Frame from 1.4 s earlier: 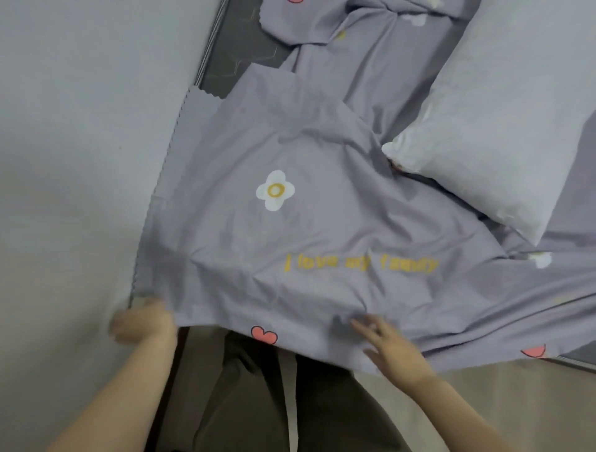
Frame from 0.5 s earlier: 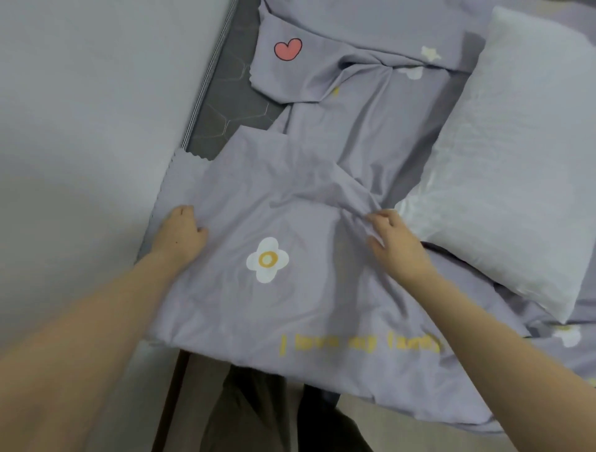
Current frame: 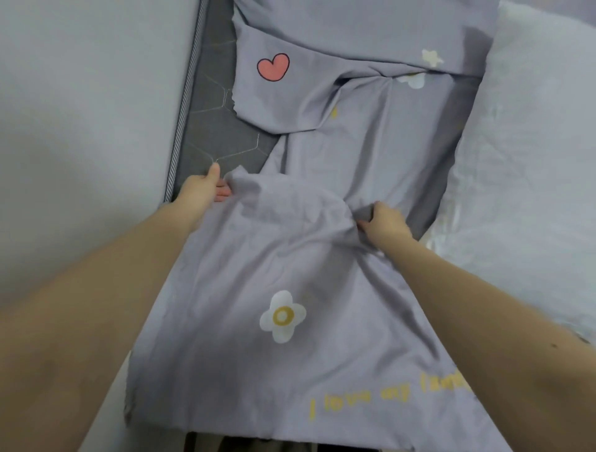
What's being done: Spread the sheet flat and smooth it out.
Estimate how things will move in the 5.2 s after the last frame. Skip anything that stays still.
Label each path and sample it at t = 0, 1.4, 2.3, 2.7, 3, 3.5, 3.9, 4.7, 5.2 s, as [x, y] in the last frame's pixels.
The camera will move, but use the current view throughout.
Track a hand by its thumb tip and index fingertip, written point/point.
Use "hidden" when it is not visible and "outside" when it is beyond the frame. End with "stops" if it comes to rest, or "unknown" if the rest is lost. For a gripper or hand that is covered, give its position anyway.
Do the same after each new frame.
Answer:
lavender patterned bed sheet: [312, 247] [312, 242] [330, 264] [329, 263] [341, 270] [376, 308] [479, 330] [592, 297] [576, 276]
white pillow: [531, 168] [531, 168] [531, 168] [531, 168] [531, 168] [531, 168] [531, 168] [498, 167] [464, 74]
left hand: [217, 163]/[230, 185] [245, 179]/[211, 176] [185, 182]/[182, 166] [235, 321]/[206, 280] [207, 317]/[171, 299] [250, 423]/[210, 380] [364, 449]/[333, 396] [594, 319]/[560, 298] [585, 182]/[572, 187]
right hand: [359, 221]/[372, 219] [348, 193]/[351, 173] [206, 416]/[196, 379] [325, 318]/[324, 289] [487, 313]/[504, 305] [469, 408]/[484, 378] [513, 449]/[524, 418] [573, 405]/[585, 371] [582, 403]/[579, 368]

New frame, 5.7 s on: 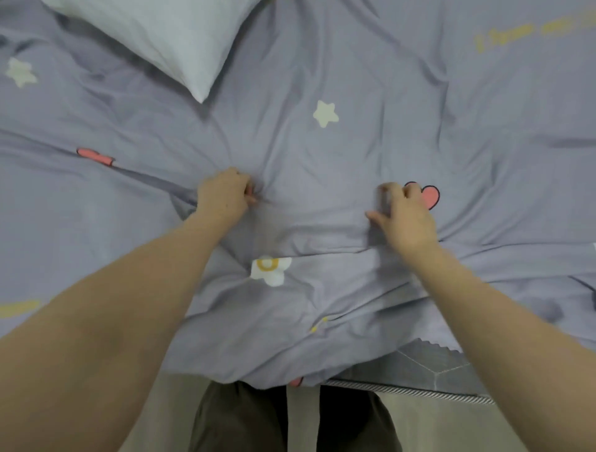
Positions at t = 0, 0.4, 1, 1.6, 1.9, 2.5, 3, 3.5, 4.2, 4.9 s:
lavender patterned bed sheet: [317, 182] [332, 180] [339, 179] [368, 244] [353, 258] [388, 279] [406, 270] [404, 267] [402, 287] [374, 293]
left hand: [254, 193]/[246, 190] [279, 159]/[270, 156] [326, 378]/[325, 365] [340, 418]/[333, 428] [350, 447]/[343, 448] [342, 416]/[330, 419] [377, 428]/[369, 403] outside/[345, 446] outside/[340, 449] outside
right hand: [370, 213]/[384, 193] [437, 183]/[438, 179] [441, 336]/[448, 304] [538, 394]/[542, 408] [514, 428]/outside [533, 441]/[527, 436] [505, 429]/[526, 441] [511, 412]/[496, 389] [529, 417]/[548, 410] outside/[558, 439]

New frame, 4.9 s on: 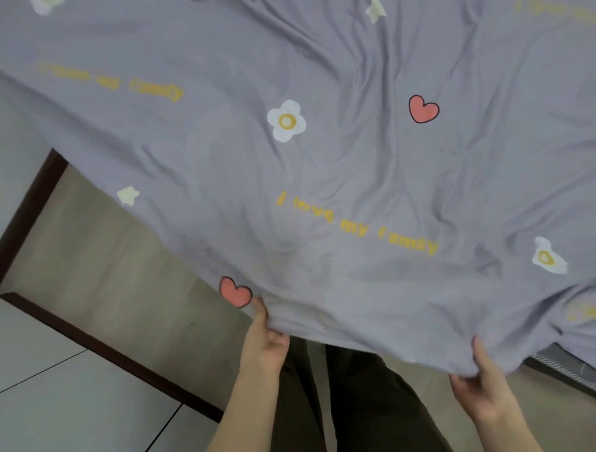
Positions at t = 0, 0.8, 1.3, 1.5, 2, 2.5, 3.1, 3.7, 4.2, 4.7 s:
lavender patterned bed sheet: [354, 149] [341, 107] [377, 120] [406, 122] [445, 142] [471, 155] [519, 167] [582, 199] outside outside
left hand: [266, 292]/[277, 290] [309, 252]/[302, 217] [382, 290]/[387, 261] [349, 201]/[342, 170] [443, 263]/[451, 231] [377, 265]/[379, 234] [528, 338]/[512, 305] [553, 316]/[552, 309] [572, 326]/[576, 337] [588, 388]/[573, 366]
right hand: [471, 330]/[458, 324] [406, 269]/[403, 259] [485, 292]/[519, 291] [436, 251]/[436, 223] [499, 278]/[528, 255] [520, 310]/outside [589, 318]/[569, 308] outside outside outside

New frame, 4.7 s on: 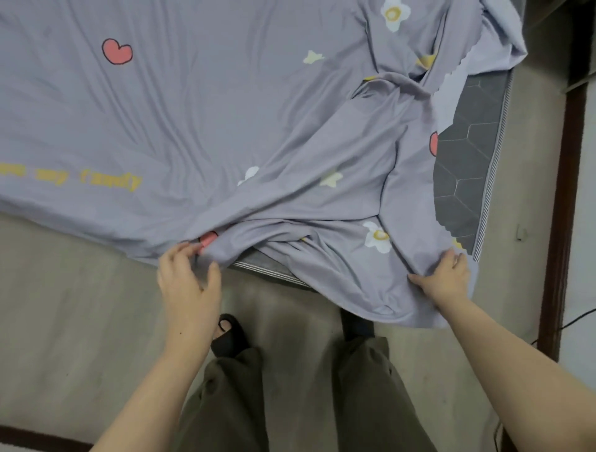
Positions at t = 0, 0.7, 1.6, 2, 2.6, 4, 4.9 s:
lavender patterned bed sheet: [242, 126] [357, 139] [366, 209] outside hidden hidden hidden
left hand: [214, 266]/[202, 249] [468, 267]/[467, 268] [420, 401]/[419, 372] outside/[555, 319] outside unknown
right hand: [409, 276]/[446, 256] [524, 293]/[491, 283] [514, 327]/[474, 303] outside [589, 243]/[551, 237] outside outside

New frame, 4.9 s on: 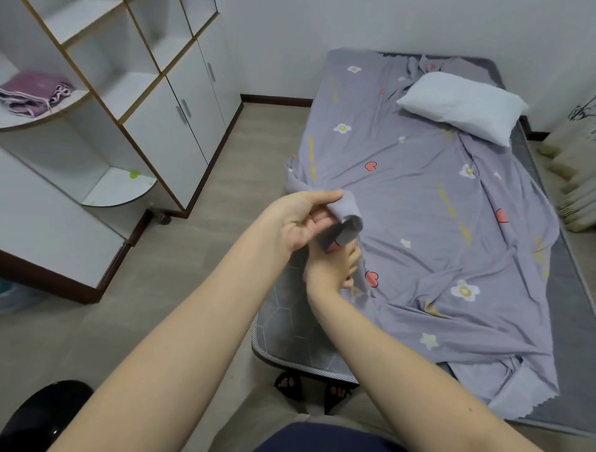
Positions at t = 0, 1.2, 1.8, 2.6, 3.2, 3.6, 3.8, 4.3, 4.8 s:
lavender patterned bed sheet: [424, 200] [409, 197] [396, 201] [393, 207] [385, 210] [383, 209] [384, 210] [382, 213] [382, 214]
left hand: [339, 198]/[340, 199] [286, 188]/[289, 196] [299, 232]/[277, 202] [262, 206]/[257, 225] [259, 232]/[243, 238] [234, 280]/[258, 250] [224, 256]/[238, 246] [200, 235]/[217, 223] [232, 217]/[227, 222]
right hand: [315, 230]/[344, 233] [307, 258]/[306, 252] [296, 254]/[299, 240] [261, 267]/[268, 251] [242, 310]/[252, 304] [236, 318]/[228, 292] [230, 320]/[224, 297] [247, 317]/[253, 312] [292, 311]/[286, 308]

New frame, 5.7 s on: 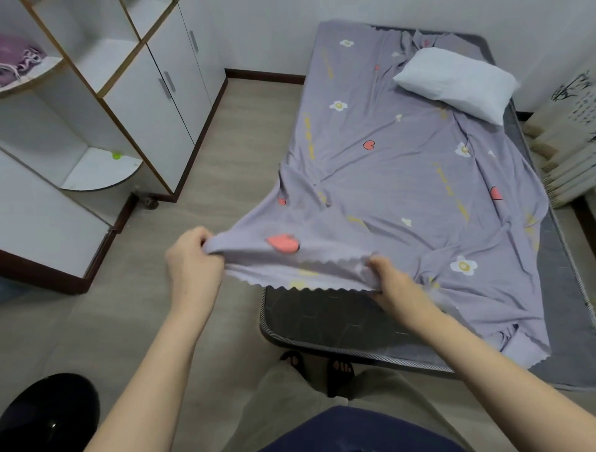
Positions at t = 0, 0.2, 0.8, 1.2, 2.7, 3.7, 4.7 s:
lavender patterned bed sheet: [414, 177] [411, 185] [439, 145] [407, 194] [351, 236] [364, 251] [396, 257]
left hand: [206, 258]/[209, 259] [199, 299]/[205, 291] [228, 134]/[246, 92] [196, 296]/[182, 287] [252, 352]/[248, 346] [246, 325]/[246, 333] [342, 338]/[335, 328]
right hand: [372, 292]/[366, 260] [393, 310]/[374, 295] [471, 177]/[468, 153] [345, 321]/[337, 305] [269, 394]/[259, 388] [375, 369]/[375, 366] [445, 358]/[454, 366]

